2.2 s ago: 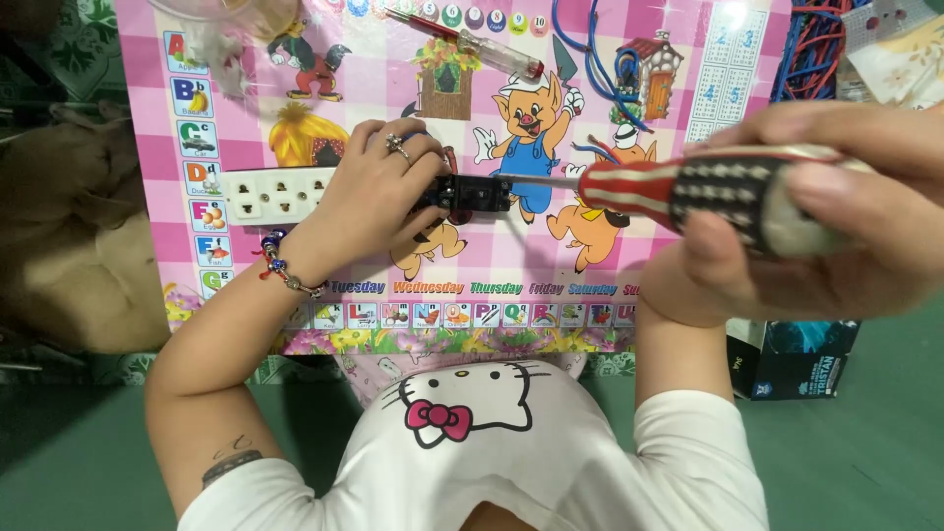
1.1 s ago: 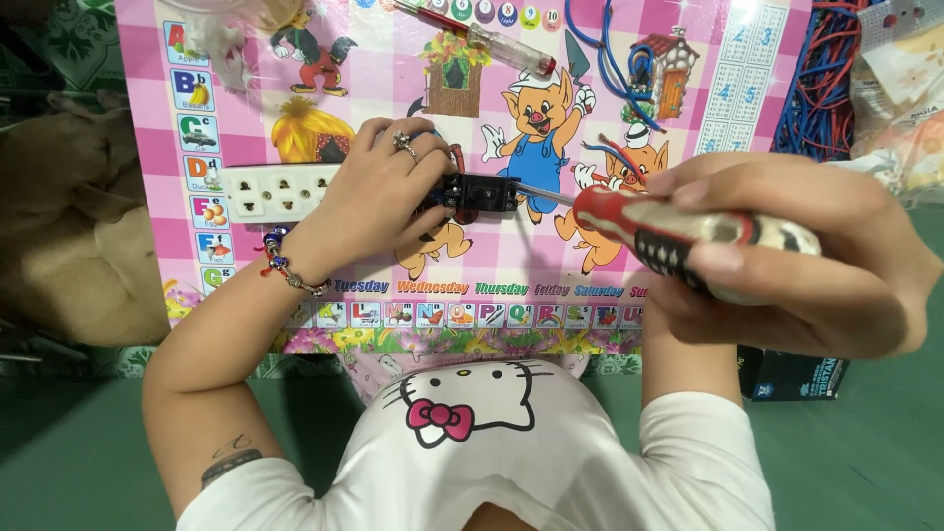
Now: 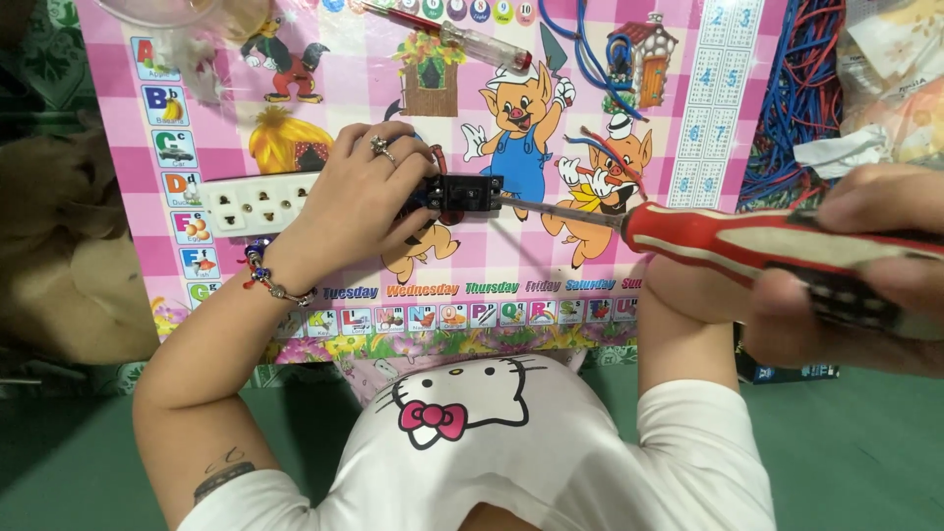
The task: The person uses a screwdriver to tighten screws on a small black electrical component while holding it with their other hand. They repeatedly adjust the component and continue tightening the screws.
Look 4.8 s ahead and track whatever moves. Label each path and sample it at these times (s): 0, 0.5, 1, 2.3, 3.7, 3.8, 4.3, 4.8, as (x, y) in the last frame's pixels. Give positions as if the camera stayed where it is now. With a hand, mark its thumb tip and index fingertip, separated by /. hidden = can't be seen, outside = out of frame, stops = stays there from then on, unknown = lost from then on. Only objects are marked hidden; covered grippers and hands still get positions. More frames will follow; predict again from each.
stars-and-stripes handled screwdriver: (715, 243) (655, 235) (678, 236) (626, 254) (452, 281) (455, 280) (443, 284) (416, 289)
small black electrical component: (462, 193) (461, 193) (463, 192) (463, 191) (497, 186) (497, 186) (508, 183) (513, 182)
short red wire: (611, 153) (611, 153) (611, 153) (611, 153) (586, 173) (543, 176) (529, 183) (528, 193)
left hand: (431, 211)/(426, 172) (429, 211)/(425, 170) (431, 210)/(426, 171) (431, 209)/(423, 171) (506, 226)/(508, 219) (503, 226)/(509, 218) (508, 215)/(517, 211) (508, 211)/(521, 207)
right hand: (766, 285)/(894, 247) (626, 260)/(684, 242) (655, 274)/(746, 237) (646, 318)/(641, 219) (596, 150)/(602, 149) (575, 180)/(568, 176) (555, 191)/(546, 179) (554, 196)/(546, 190)

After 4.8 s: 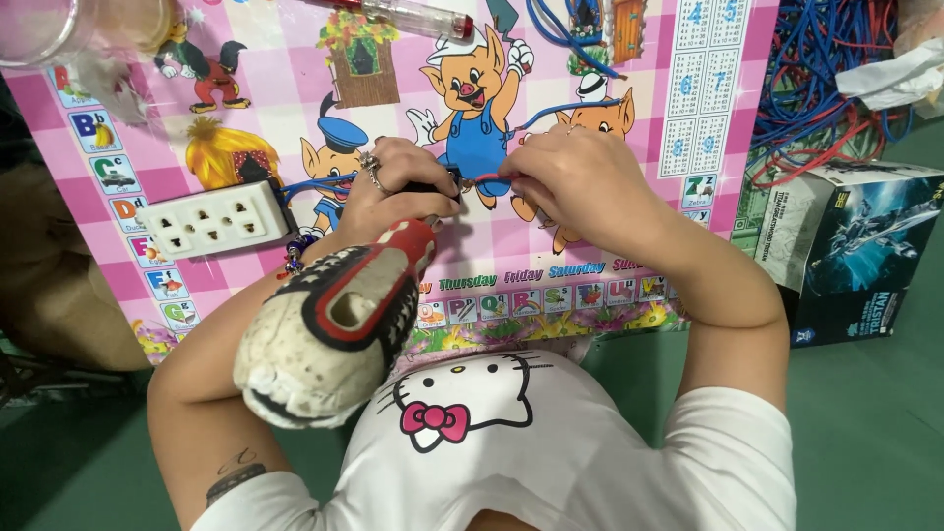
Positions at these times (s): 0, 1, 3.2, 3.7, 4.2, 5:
stars-and-stripes handled screwdriver: (351, 310) (374, 299) (369, 278) (369, 275) (377, 275) (369, 277)
short red wire: (490, 180) (492, 200) stops
short blue wire: (563, 108) (563, 108) (474, 172) (470, 165) stops
left hand: (446, 214)/(465, 206) (443, 209)/(462, 206) (391, 135)/(370, 164) (386, 129)/(370, 154) (387, 133)/(371, 153) (385, 194)/(400, 207)
right hand: (518, 182)/(508, 175) (501, 205)/(497, 197) (487, 159)/(493, 162) (478, 146)/(485, 152) (472, 162)/(479, 162) (474, 164)/(475, 165)

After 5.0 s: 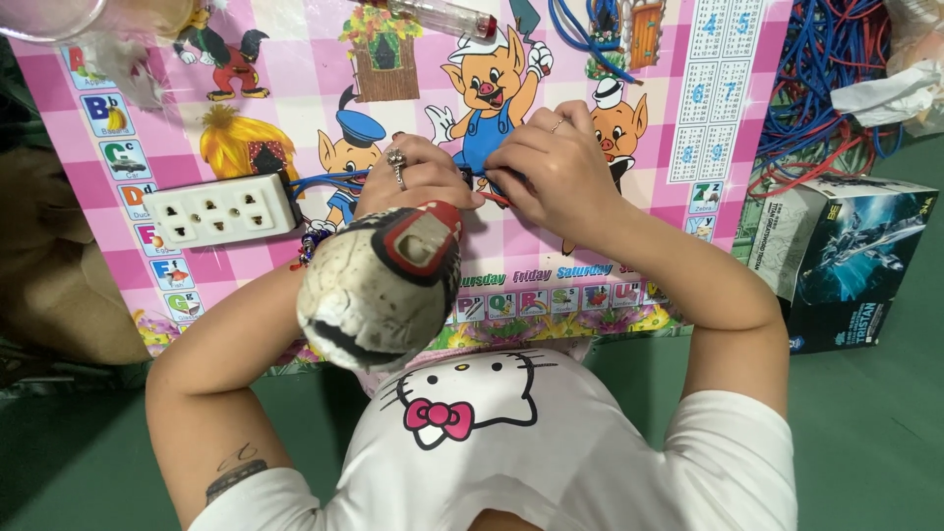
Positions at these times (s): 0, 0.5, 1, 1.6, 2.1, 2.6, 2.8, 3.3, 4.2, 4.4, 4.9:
stars-and-stripes handled screwdriver: (386, 274) (394, 274) (428, 271) (491, 244) (497, 271) (507, 264) (526, 316) (562, 196) (549, 260) (547, 238) (518, 254)
small black electrical component: (465, 177) (463, 175) (467, 178) (465, 193) (464, 205) (446, 207) (448, 210) (440, 207) (484, 198) stops
short blue wire: (481, 173) (474, 170) (503, 167) (520, 158) stops
left hand: (405, 193)/(419, 207) (467, 208)/(482, 199) (477, 201)/(490, 179) (466, 217)/(495, 192) (486, 224)/(490, 187) (474, 210)/(485, 197) (481, 223)/(491, 194) (478, 206)/(488, 187) (480, 169)/(508, 155) (488, 177)/(507, 153) (493, 189)/(503, 160)
right hand: (488, 167)/(490, 167) (475, 169)/(480, 161) (494, 158)/(515, 147) (576, 218)/(576, 97) (453, 318)/(545, 240) (523, 386)/(599, 287) (519, 377)/(611, 322) (585, 228)/(593, 187) (647, 303)/(636, 267) (580, 258)/(654, 215) (562, 296)/(600, 273)

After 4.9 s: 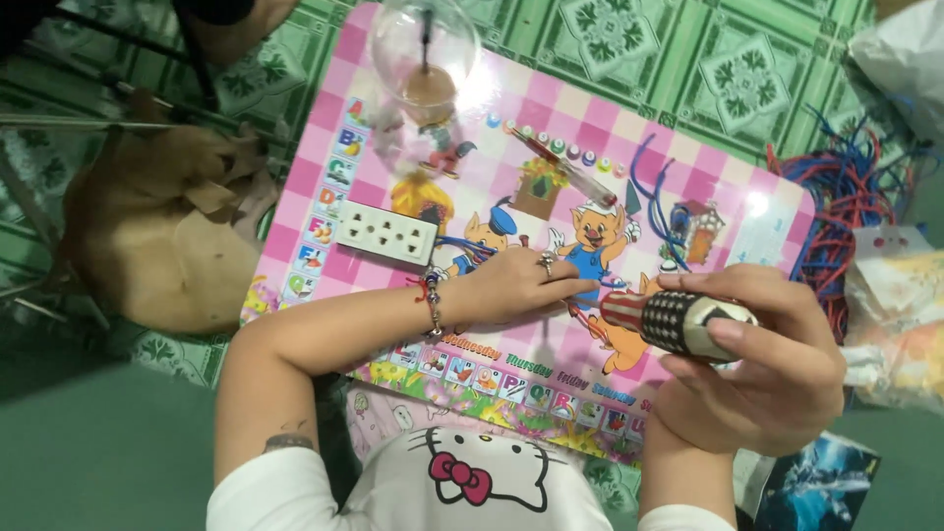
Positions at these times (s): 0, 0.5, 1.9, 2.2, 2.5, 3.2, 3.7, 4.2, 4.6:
stars-and-stripes handled screwdriver: (659, 316) (638, 353) (645, 351) (680, 356) (724, 379) (663, 346) (670, 329) (680, 303) (668, 321)
right hand: (668, 356)/(725, 329) (653, 392)/(678, 376) (650, 351)/(694, 363) (711, 382)/(754, 373) (738, 436)/(778, 401) (663, 405)/(682, 392) (655, 370)/(701, 375) (664, 327)/(766, 305) (625, 335)/(764, 318)

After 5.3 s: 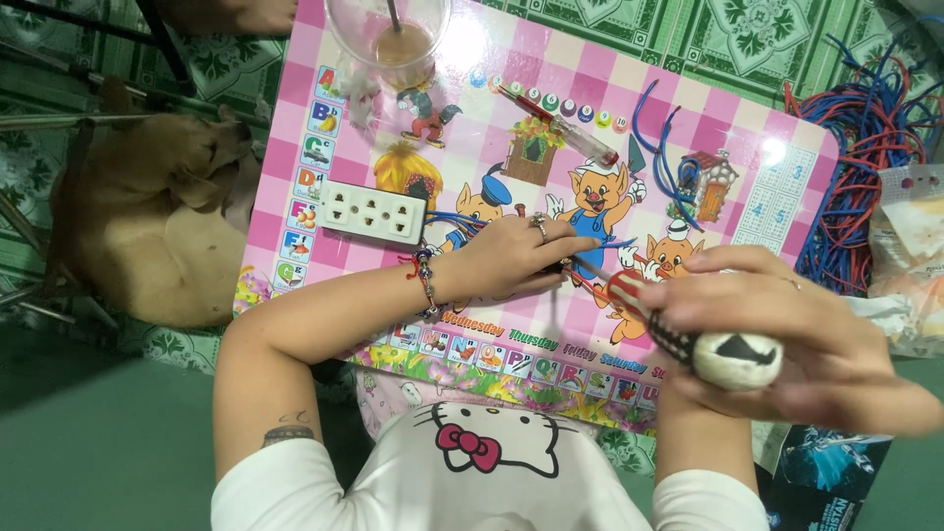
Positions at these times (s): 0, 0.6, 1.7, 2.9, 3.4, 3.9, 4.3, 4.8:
stars-and-stripes handled screwdriver: (671, 324) (701, 272) (700, 327) (706, 308) (698, 283) (712, 264) (689, 291) (703, 294)
right hand: (657, 355)/(717, 292) (674, 310)/(759, 252) (727, 394)/(737, 331) (698, 376)/(777, 292) (697, 326)/(759, 280) (663, 268)/(759, 226) (668, 320)/(755, 295) (643, 301)/(800, 273)

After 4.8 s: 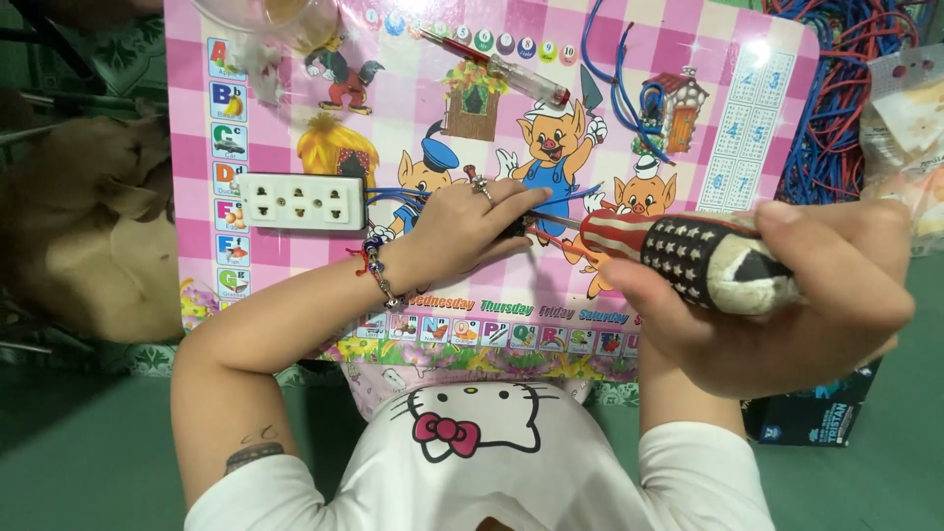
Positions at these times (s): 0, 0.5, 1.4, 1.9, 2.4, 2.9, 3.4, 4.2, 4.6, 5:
stars-and-stripes handled screwdriver: (664, 251) (645, 228) (648, 245) (622, 249) (622, 287) (643, 272) (629, 254) (627, 265) (598, 279) (631, 299)
right hand: (600, 265)/(772, 214) (586, 228)/(770, 206) (628, 274)/(717, 218) (631, 311)/(682, 272) (651, 347)/(710, 319) (645, 332)/(746, 293) (584, 277)/(755, 266) (586, 292)/(736, 301) (570, 331)/(671, 303) (607, 385)/(644, 303)

